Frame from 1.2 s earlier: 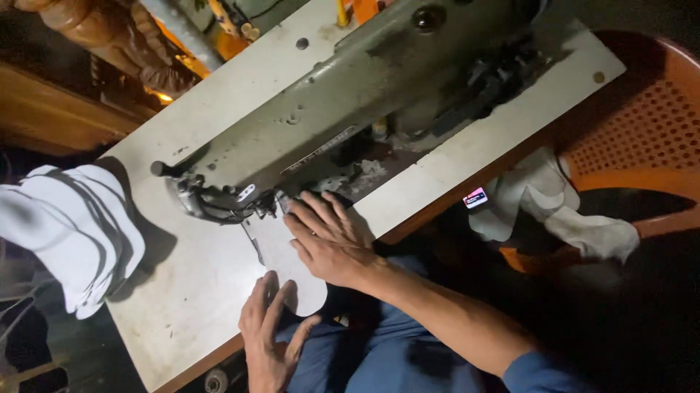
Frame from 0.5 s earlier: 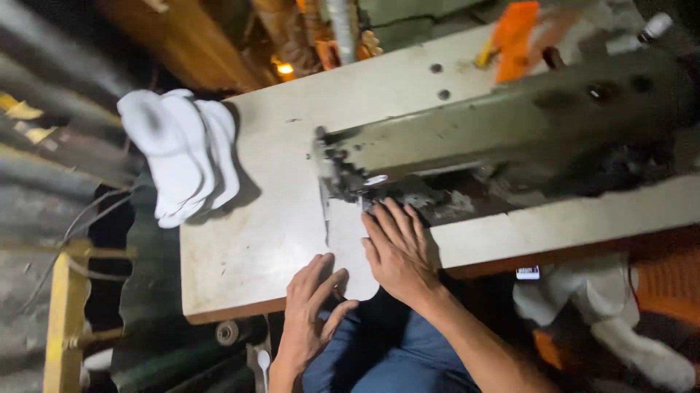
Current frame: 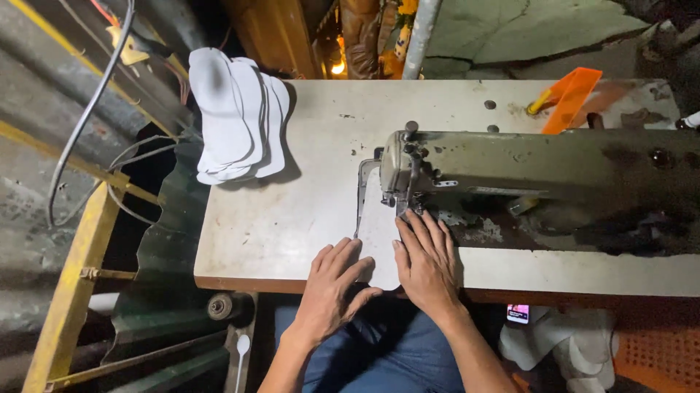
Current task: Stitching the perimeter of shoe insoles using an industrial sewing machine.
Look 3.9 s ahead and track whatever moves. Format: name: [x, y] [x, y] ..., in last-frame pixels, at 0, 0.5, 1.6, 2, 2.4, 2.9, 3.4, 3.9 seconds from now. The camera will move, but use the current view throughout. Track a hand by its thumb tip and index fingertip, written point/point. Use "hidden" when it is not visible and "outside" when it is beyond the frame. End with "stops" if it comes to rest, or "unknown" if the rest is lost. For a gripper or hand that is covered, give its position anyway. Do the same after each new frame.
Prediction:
white shoe insole: [377, 224] [378, 217] [383, 193] [386, 182] [389, 176] [389, 171] [391, 163] [391, 157]
left hand: [379, 292]/[371, 262] [385, 277]/[372, 249] [387, 242]/[372, 223] [384, 234]/[376, 194] [386, 232]/[378, 192] [385, 226]/[381, 185] [383, 219]/[381, 181] [383, 212]/[383, 179]
right hand: [395, 245]/[397, 219] [398, 243]/[399, 217] [397, 234]/[406, 212] [387, 237]/[402, 211] [386, 237]/[403, 210] stops

